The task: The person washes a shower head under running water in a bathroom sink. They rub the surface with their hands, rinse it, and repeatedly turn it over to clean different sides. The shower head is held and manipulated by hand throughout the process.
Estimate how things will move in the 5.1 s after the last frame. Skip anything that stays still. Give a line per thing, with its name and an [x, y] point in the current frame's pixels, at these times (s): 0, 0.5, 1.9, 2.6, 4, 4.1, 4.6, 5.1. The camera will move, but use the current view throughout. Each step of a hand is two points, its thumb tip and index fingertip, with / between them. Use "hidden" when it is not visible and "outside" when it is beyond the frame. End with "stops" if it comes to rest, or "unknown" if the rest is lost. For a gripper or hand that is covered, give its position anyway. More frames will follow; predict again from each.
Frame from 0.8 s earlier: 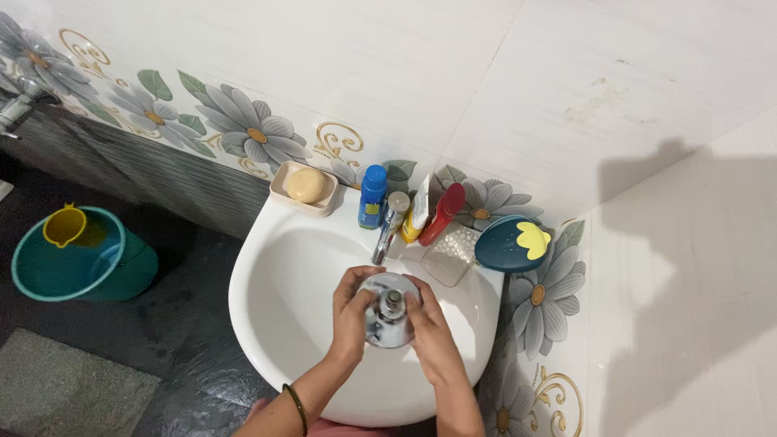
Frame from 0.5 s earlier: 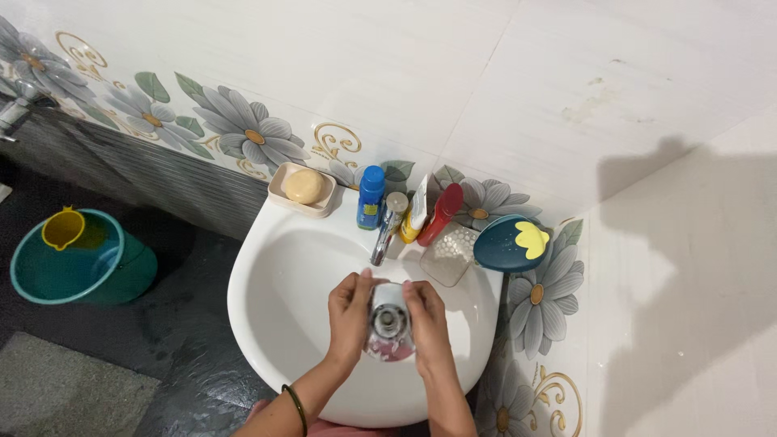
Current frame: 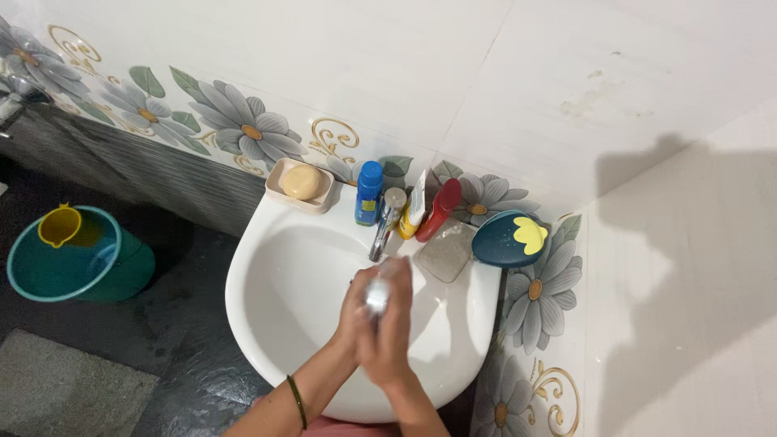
round chrome shower head: [378, 299] [384, 327] [408, 287] [403, 289] [401, 300] [406, 297] [402, 299] [395, 296]
left hand: [377, 273]/[392, 276] [382, 290]/[400, 297] [384, 282]/[398, 269] [385, 277]/[383, 258] [393, 272]/[398, 281] [393, 281]/[397, 284] [402, 295]/[398, 282] [378, 260]/[393, 272]
right hand: [371, 303]/[390, 269] [398, 296]/[389, 293] [396, 291]/[413, 269] [412, 300]/[424, 263] [389, 332]/[414, 268] [391, 328]/[417, 266] [395, 324]/[414, 268] [402, 316]/[413, 281]

